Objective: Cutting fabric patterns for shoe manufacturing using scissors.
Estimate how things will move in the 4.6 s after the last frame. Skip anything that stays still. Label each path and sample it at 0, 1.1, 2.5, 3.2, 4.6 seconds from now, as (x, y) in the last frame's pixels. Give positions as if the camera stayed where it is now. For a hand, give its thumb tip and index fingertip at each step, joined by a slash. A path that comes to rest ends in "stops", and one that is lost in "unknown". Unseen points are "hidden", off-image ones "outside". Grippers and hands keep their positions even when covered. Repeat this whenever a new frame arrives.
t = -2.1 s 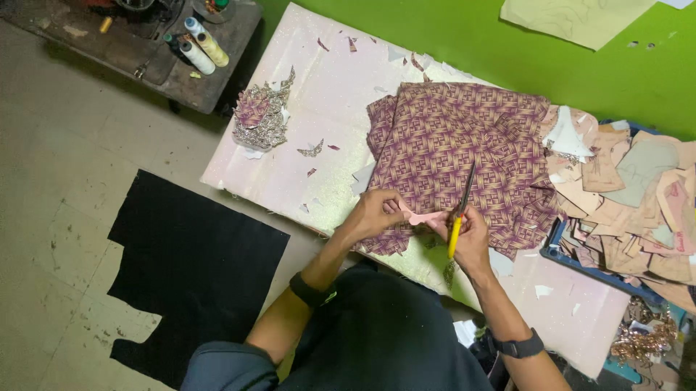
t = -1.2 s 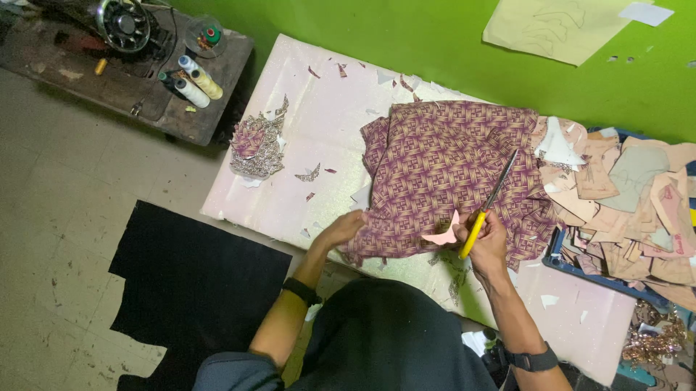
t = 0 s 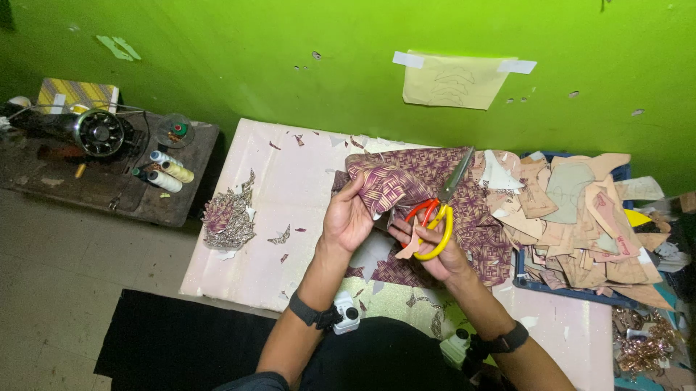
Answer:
scissors with yellow and red handles: (442, 204) (444, 173) (466, 201) (424, 206) (411, 218)
small pink pattern template: (412, 245) (393, 203) (400, 228) (379, 238) (379, 245)
purple and tan patterned fabric sheet: (426, 204) (410, 213) (403, 210) (407, 207) (412, 211)
left hand: (358, 173)/(376, 168) (352, 226)/(349, 260) (372, 231)/(384, 227) (361, 245)/(375, 235) (374, 248)/(382, 235)
right hand: (416, 230)/(417, 216) (407, 188)/(419, 180) (419, 222)/(436, 214) (396, 231)/(409, 224) (392, 238)/(403, 229)

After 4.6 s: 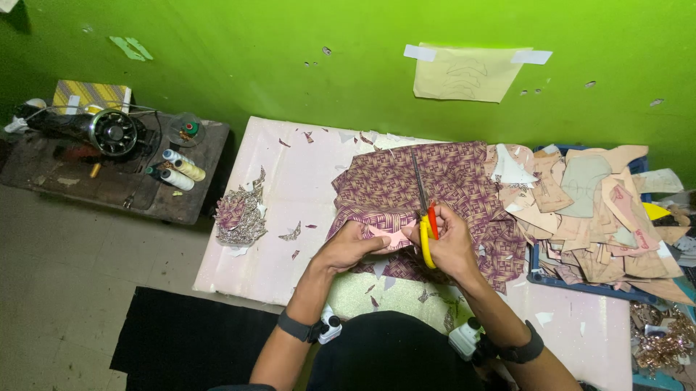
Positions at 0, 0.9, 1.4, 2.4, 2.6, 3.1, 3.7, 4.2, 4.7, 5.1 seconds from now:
scissors with yellow and red handles: (425, 212) (435, 213) (432, 213) (436, 213) (433, 213) (435, 213) (433, 213) (446, 244) (421, 250) (419, 245)
small pink pattern template: (393, 238) (393, 239) (393, 237) (395, 238) (394, 236) (396, 234) (395, 233) (384, 199) (386, 194) (380, 197)
purple and tan patterned fabric sheet: (426, 204) (427, 203) (427, 202) (429, 202) (430, 202) (432, 202) (435, 201) (447, 200) (457, 197) (457, 199)
left hand: (388, 241)/(396, 228) (386, 251)/(395, 234) (391, 244)/(399, 230) (390, 240)/(402, 235) (396, 252)/(403, 237) (399, 241)/(403, 232) (396, 244)/(398, 240) (389, 206)/(394, 200) (394, 196)/(395, 179) (388, 200)/(384, 193)
right hand: (406, 231)/(418, 222) (415, 227)/(425, 222) (413, 225)/(424, 218) (416, 223)/(427, 218) (416, 224)/(425, 218) (416, 224)/(427, 218) (416, 223)/(426, 214) (439, 251)/(437, 248) (424, 253)/(410, 273) (422, 246)/(401, 264)

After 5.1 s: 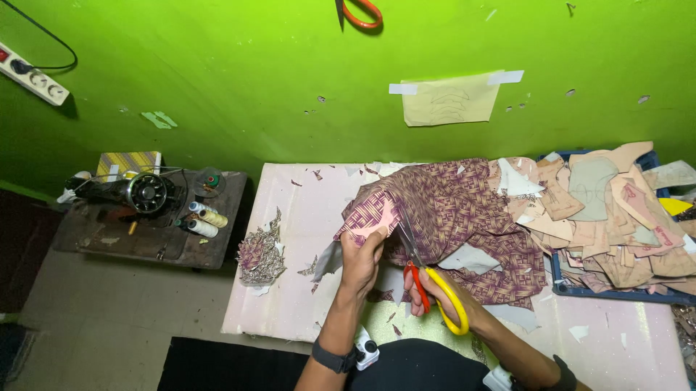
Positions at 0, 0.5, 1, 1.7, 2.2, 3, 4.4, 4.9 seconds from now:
scissors with yellow and red handles: (422, 268) (419, 269) (422, 269) (423, 267) (427, 266) (437, 273) (461, 309) (462, 308)
small pink pattern template: (376, 226) (386, 230) (390, 231) (393, 233) (395, 235) (386, 245) (388, 297) (386, 295)
purple and tan patterned fabric sheet: (448, 219) (447, 220) (448, 221) (448, 221) (450, 223) (435, 223) (422, 238) (420, 237)
left hand: (384, 228)/(379, 222) (393, 235)/(390, 232) (396, 236)/(390, 233) (400, 237)/(396, 233) (399, 240)/(392, 230) (387, 251)/(386, 241) (372, 298)/(376, 288) (375, 299)/(381, 292)
right hand: (424, 269)/(408, 289) (421, 267)/(409, 293) (427, 266)/(413, 294) (429, 268)/(418, 295) (434, 268)/(422, 294) (445, 281)/(442, 307) (476, 331)/(480, 312) (483, 333)/(488, 308)

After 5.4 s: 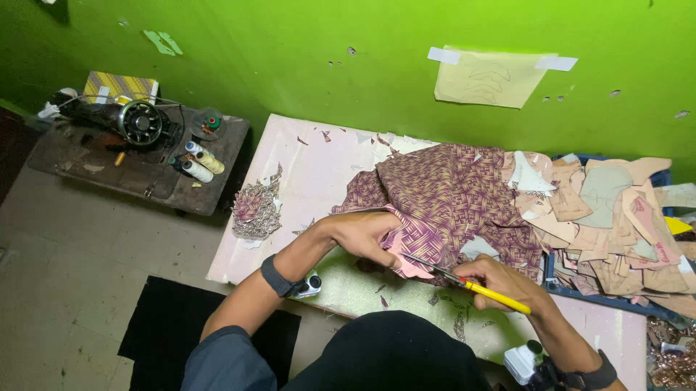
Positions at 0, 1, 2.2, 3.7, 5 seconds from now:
scissors with yellow and red handles: (459, 281) (459, 274) (442, 268) (453, 259) (447, 257)
small pink pattern template: (405, 263) (424, 259) (432, 248) (397, 260) (396, 265)
left hand: (394, 266)/(390, 254) (413, 263)/(426, 239) (427, 257)/(432, 232) (386, 269)/(398, 249) (386, 271)/(394, 266)
right hand: (480, 307)/(475, 286) (475, 295)/(463, 286) (463, 289)/(445, 294) (481, 278)/(467, 283) (482, 273)/(464, 280)

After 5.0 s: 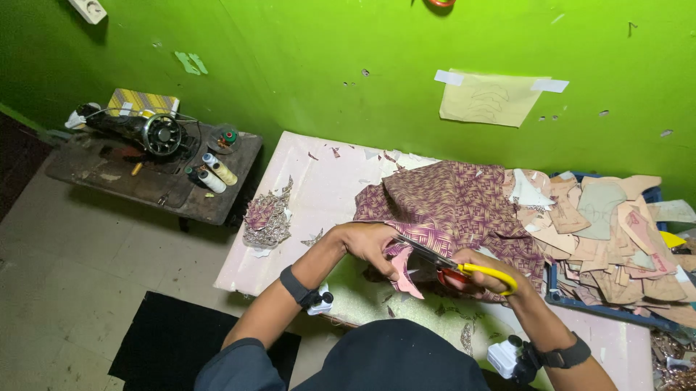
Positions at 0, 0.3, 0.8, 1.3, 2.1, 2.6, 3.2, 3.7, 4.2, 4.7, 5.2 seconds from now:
scissors with yellow and red handles: (451, 265) (458, 272) (511, 265) (595, 263) outside outside outside outside outside (683, 322) (668, 311)
small pink pattern template: (402, 272) (398, 278) (364, 245) (529, 238) (626, 280) (664, 295) (681, 292) (677, 279) (661, 251) (672, 243) (661, 244)
left hand: (393, 276)/(400, 273) (389, 280)/(410, 261) (357, 256)/(382, 229) (530, 248)/(524, 195) (631, 287)/(625, 272) (669, 303)/(659, 288) (693, 297)/(684, 286) (692, 288)/(680, 277) (684, 267)/(672, 254) (689, 254)/(675, 241) (677, 257)/(666, 247)
right hand: (485, 277)/(467, 290) (491, 291)/(478, 290) (505, 284)/(503, 292) (547, 272)/(557, 272) (641, 278)/(665, 278) (675, 294)/outside (691, 288)/outside (682, 292)/outside outside outside/(657, 325) (681, 327)/(640, 317)

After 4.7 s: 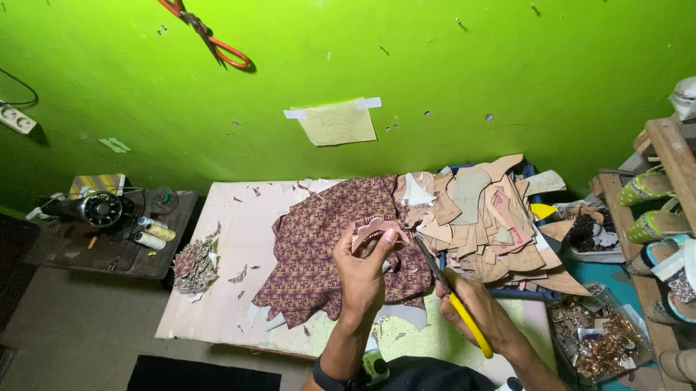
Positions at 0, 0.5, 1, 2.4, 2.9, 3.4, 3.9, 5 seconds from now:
scissors with yellow and red handles: (446, 289) (433, 282) (431, 282) (432, 283) (433, 283) (445, 272) (449, 268) (433, 286)
small pink pattern template: (380, 227) (383, 228) (379, 229) (384, 235) (386, 234) (380, 234) (399, 251) (376, 234)
left hand: (390, 233)/(386, 224) (394, 236)/(390, 229) (392, 237)/(389, 229) (398, 244)/(395, 235) (400, 244)/(398, 233) (392, 247)/(389, 237) (409, 270)/(410, 254) (384, 243)/(385, 235)
right hand: (439, 302)/(443, 295) (423, 295)/(429, 291) (429, 299)/(432, 297) (423, 300)/(432, 300) (426, 299)/(431, 301) (444, 288)/(437, 288) (423, 288)/(435, 283) (424, 304)/(433, 296)

